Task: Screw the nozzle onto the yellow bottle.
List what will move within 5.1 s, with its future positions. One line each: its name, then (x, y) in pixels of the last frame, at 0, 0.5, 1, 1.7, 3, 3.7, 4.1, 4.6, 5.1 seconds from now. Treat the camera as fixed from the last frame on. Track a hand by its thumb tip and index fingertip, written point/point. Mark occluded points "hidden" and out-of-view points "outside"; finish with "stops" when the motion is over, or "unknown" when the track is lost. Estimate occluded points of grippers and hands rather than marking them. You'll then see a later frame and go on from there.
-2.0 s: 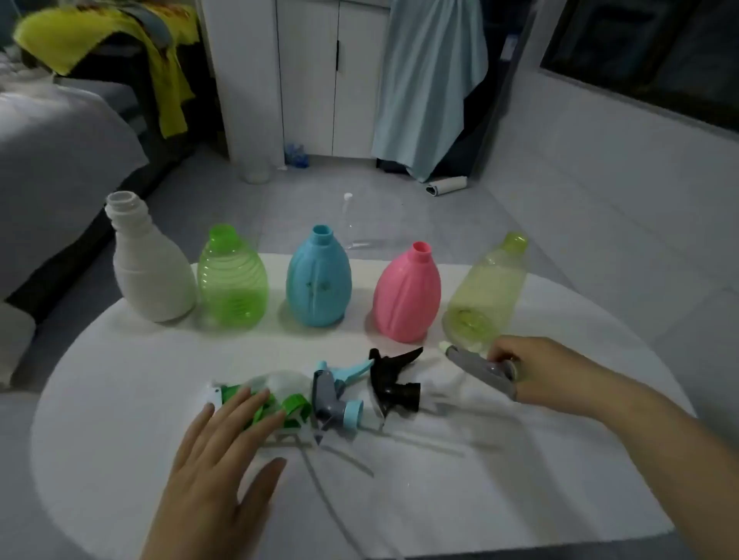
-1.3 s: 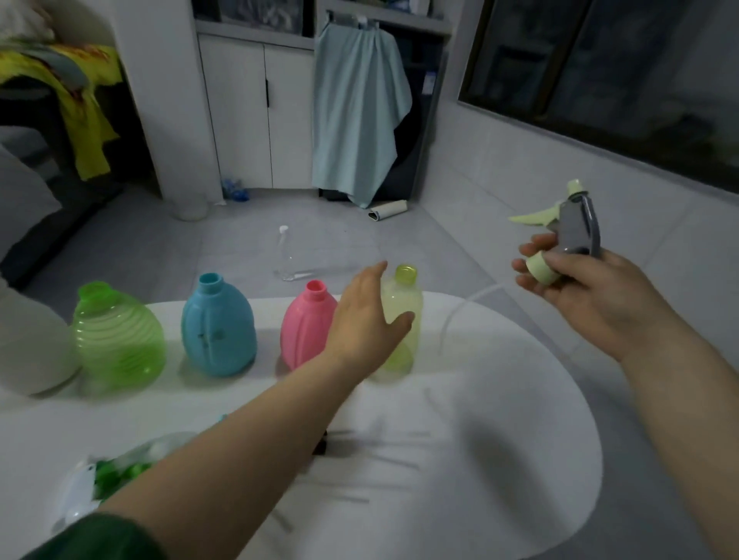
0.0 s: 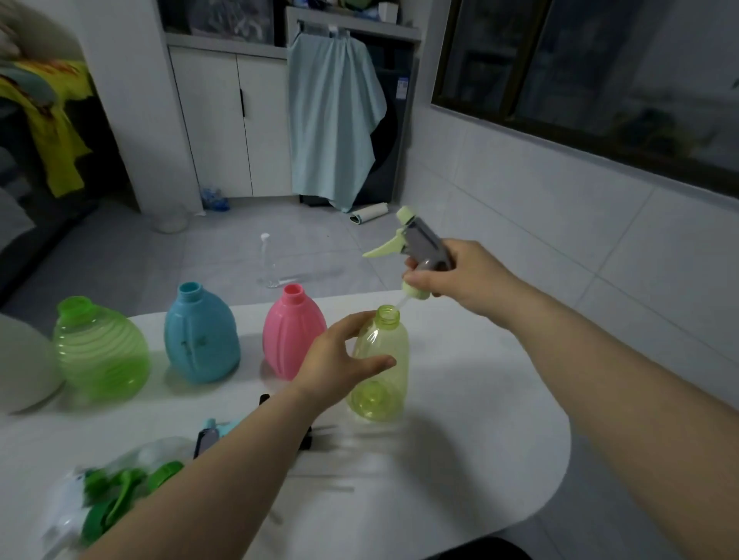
grey and yellow spray nozzle: (420, 245) (396, 262) (384, 263) (376, 275) (379, 273) (396, 278) stops
left hand: (393, 360)/(378, 309) (396, 360)/(377, 309) (396, 358)/(376, 308) (396, 357)/(374, 311) (390, 359)/(373, 309) (391, 360)/(380, 310) (392, 361)/(374, 311) (390, 373)/(386, 326) (396, 370)/(382, 321)
right hand: (400, 275)/(403, 262) (388, 306)/(387, 289) (384, 308)/(375, 286) (359, 313)/(383, 290) (386, 324)/(383, 297) (369, 316)/(390, 291) (371, 317)/(383, 297) (383, 327)/(375, 303) (377, 315)/(382, 296)

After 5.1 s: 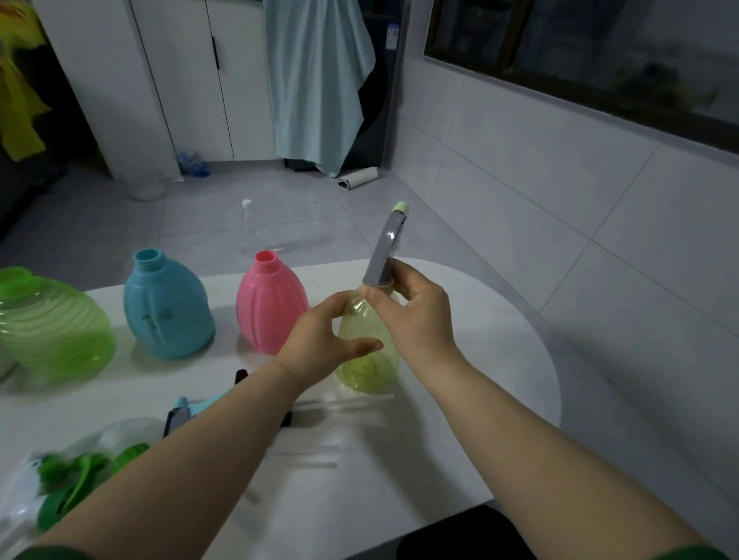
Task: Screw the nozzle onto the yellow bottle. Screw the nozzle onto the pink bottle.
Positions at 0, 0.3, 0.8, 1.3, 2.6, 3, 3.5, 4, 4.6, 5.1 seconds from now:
translucent yellow bottle: (368, 341) (374, 339) (390, 280) (389, 274) (327, 296) stops
grey and yellow spray nozzle: (386, 245) (388, 241) (414, 199) (403, 198) (386, 191) stops
pink bottle: (271, 303) (271, 303) (271, 303) (271, 303) (271, 303) (271, 303) (271, 303) (287, 306) (288, 343) (284, 350)
black spray nozzle: (245, 380) (245, 380) (245, 380) (245, 380) (245, 402) (266, 376) (320, 258) (361, 211) (369, 123) (304, 180)
left hand: (381, 342)/(367, 290) (389, 344)/(366, 288) (360, 344)/(360, 315) (365, 348)/(356, 328) (102, 449)/(116, 452) (93, 453)/(119, 406) (228, 312)/(220, 266) (287, 309)/(258, 253) (295, 342)/(287, 288) (288, 352)/(273, 297)
right hand: (359, 284)/(365, 262) (362, 283)/(372, 265) (395, 228)/(398, 223) (380, 239)/(391, 220) (263, 414)/(261, 391) (279, 388)/(272, 364) (309, 287)/(312, 273) (342, 242)/(343, 226) (344, 163)/(351, 144) (288, 221)/(292, 195)

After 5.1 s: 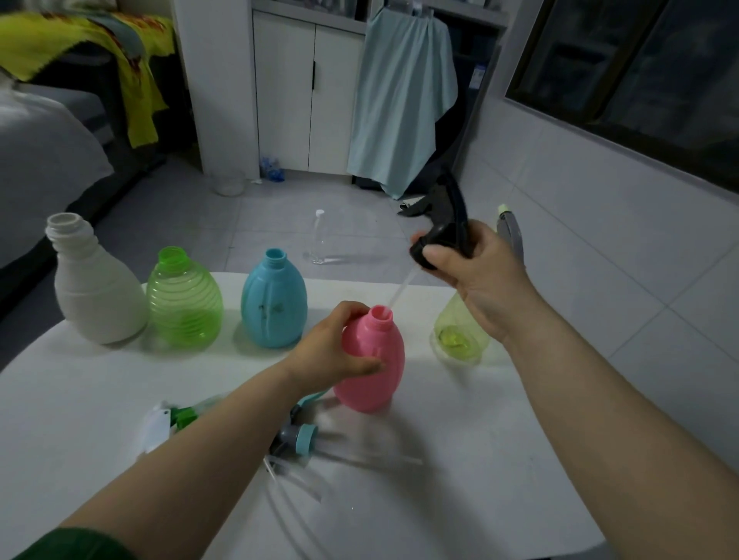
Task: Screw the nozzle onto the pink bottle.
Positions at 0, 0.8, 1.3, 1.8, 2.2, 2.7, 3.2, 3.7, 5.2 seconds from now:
pink bottle: (372, 360) (372, 364) (373, 363) (373, 364) (373, 363) (373, 364) (376, 355) (377, 349) (383, 332)
black spray nozzle: (443, 217) (372, 282) (373, 283) (399, 308) (396, 309) (370, 285) (384, 278) (393, 272) (418, 257)
left hand: (383, 364)/(373, 311) (384, 364)/(370, 312) (386, 366)/(368, 313) (387, 366)/(368, 312) (387, 365)/(369, 312) (387, 365)/(369, 311) (389, 364)/(361, 303) (387, 363)/(357, 303) (383, 345)/(361, 293)
right hand: (419, 249)/(431, 228) (376, 319)/(373, 288) (370, 266)/(367, 209) (358, 298)/(387, 293) (411, 281)/(355, 290) (375, 266)/(387, 292) (365, 320)/(372, 299) (370, 316)/(382, 297) (385, 288)/(386, 273)

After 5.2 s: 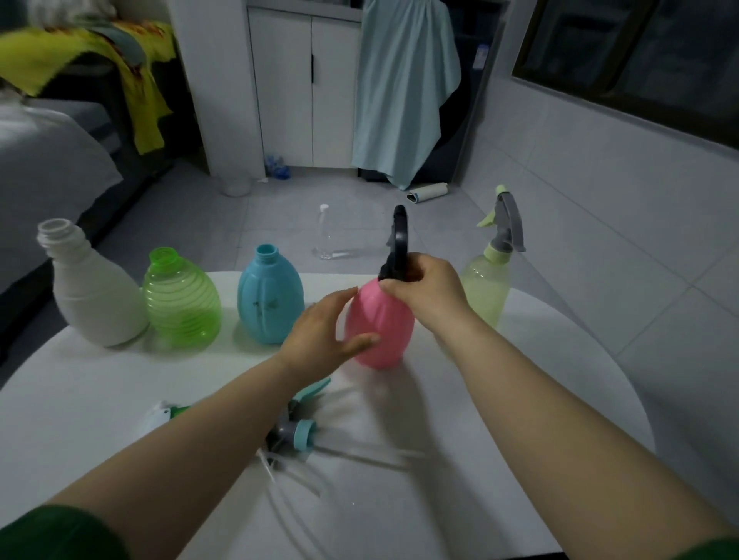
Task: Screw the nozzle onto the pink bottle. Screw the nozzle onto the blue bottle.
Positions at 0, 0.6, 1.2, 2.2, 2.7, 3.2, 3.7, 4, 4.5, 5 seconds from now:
pink bottle: (380, 323) (374, 300) (313, 309) stops
black spray nozzle: (398, 242) (381, 226) (299, 235) stops
blue bottle: (270, 296) (270, 296) (270, 296) (270, 296) (277, 294) (287, 328) (283, 338) (286, 340) stops
grey and blue spray nozzle: (290, 425) (290, 425) (260, 429) (290, 237) (323, 161) (301, 141) (280, 144) (242, 232) (236, 251) (233, 252)
left hand: (379, 337)/(356, 285) (275, 346)/(281, 329) (113, 426)/(123, 402) (229, 310)/(212, 267) (290, 290)/(257, 237) (292, 324)/(279, 278) (289, 335)/(266, 292) (293, 335)/(273, 290) (294, 333)/(270, 289) (285, 349)/(287, 288)
right hand: (378, 279)/(380, 262) (381, 267)/(386, 248) (282, 426)/(291, 400) (316, 273)/(313, 251) (339, 216)/(343, 189) (315, 197)/(323, 175) (305, 202)/(310, 179) (272, 276)/(270, 257) (266, 299)/(267, 280) (261, 304)/(264, 282)

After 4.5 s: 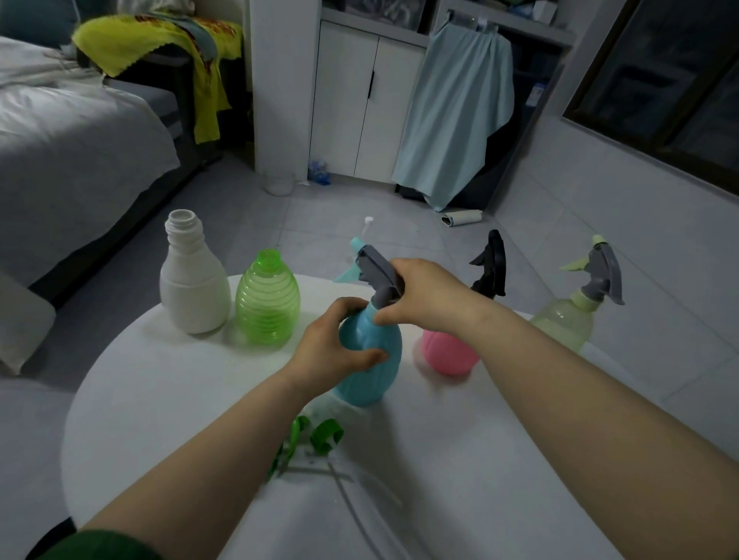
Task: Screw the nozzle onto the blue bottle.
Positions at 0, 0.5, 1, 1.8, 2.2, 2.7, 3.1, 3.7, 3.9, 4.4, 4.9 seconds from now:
blue bottle: (369, 356) (368, 358) (373, 357) (374, 359) (373, 357) (374, 361) (376, 356) (382, 355) (382, 354) (382, 357) (378, 319)
grey and blue spray nozzle: (378, 271) (379, 272) (382, 274) (394, 290) (406, 291) (382, 291) (382, 289) (385, 282) (384, 281) (382, 280) (405, 238)
left hand: (384, 351)/(368, 305) (378, 366)/(380, 305) (382, 360)/(377, 302) (390, 359)/(372, 300) (388, 358)/(371, 301) (388, 359)/(375, 304) (382, 368)/(385, 314) (386, 368)/(381, 311) (384, 367)/(379, 310) (377, 367)/(367, 309) (240, 386)/(243, 368)
right hand: (372, 315)/(377, 297) (368, 320)/(376, 299) (371, 319)/(376, 302) (391, 296)/(374, 283) (418, 258)/(365, 243) (374, 308)/(375, 278) (377, 323)/(373, 302) (377, 319)/(371, 298) (382, 321)/(374, 297) (381, 326)/(375, 300) (383, 265)/(399, 256)

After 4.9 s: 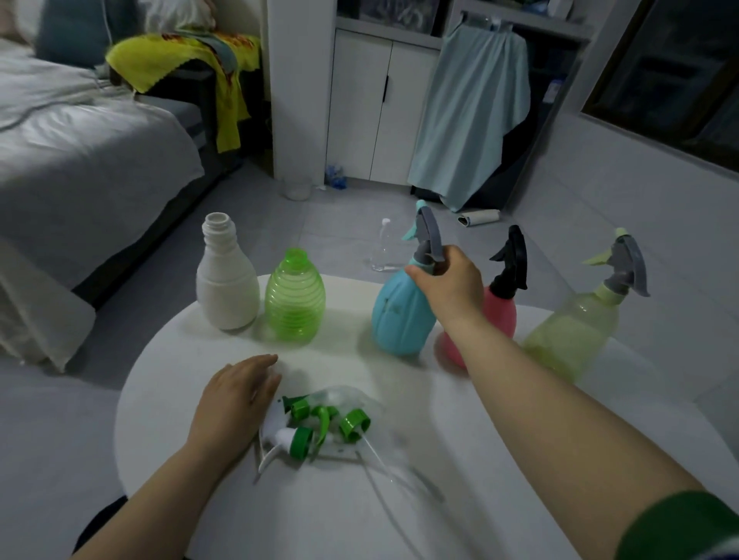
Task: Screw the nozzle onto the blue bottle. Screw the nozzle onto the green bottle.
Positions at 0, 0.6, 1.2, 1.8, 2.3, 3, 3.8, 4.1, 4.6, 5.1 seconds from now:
blue bottle: (404, 312) (392, 313) (383, 319) stops
ribbed green bottle: (294, 297) (294, 297) (294, 297) (294, 297) (294, 297) (305, 320) (298, 375) (300, 378) stops
white and green spray nozzle: (278, 430) (278, 430) (278, 430) (276, 427) (352, 281) (421, 234) (329, 249) (305, 284) (303, 295) (307, 292)
left hand: (272, 379)/(273, 362) (267, 374)/(272, 364) (263, 368)/(269, 358) (245, 381)/(254, 368) (268, 325)/(267, 303) (323, 299)/(304, 271) (315, 366)/(291, 309) (316, 369)/(286, 328) (317, 369)/(288, 331) (315, 368)/(293, 327)
right hand: (405, 261)/(420, 253) (395, 273)/(422, 265) (415, 297)/(435, 290) (293, 440)/(296, 412) (343, 322)/(344, 297) (409, 267)/(402, 252) (310, 287)/(312, 263) (292, 325)/(290, 291) (268, 341)/(290, 309) (290, 340)/(299, 314)

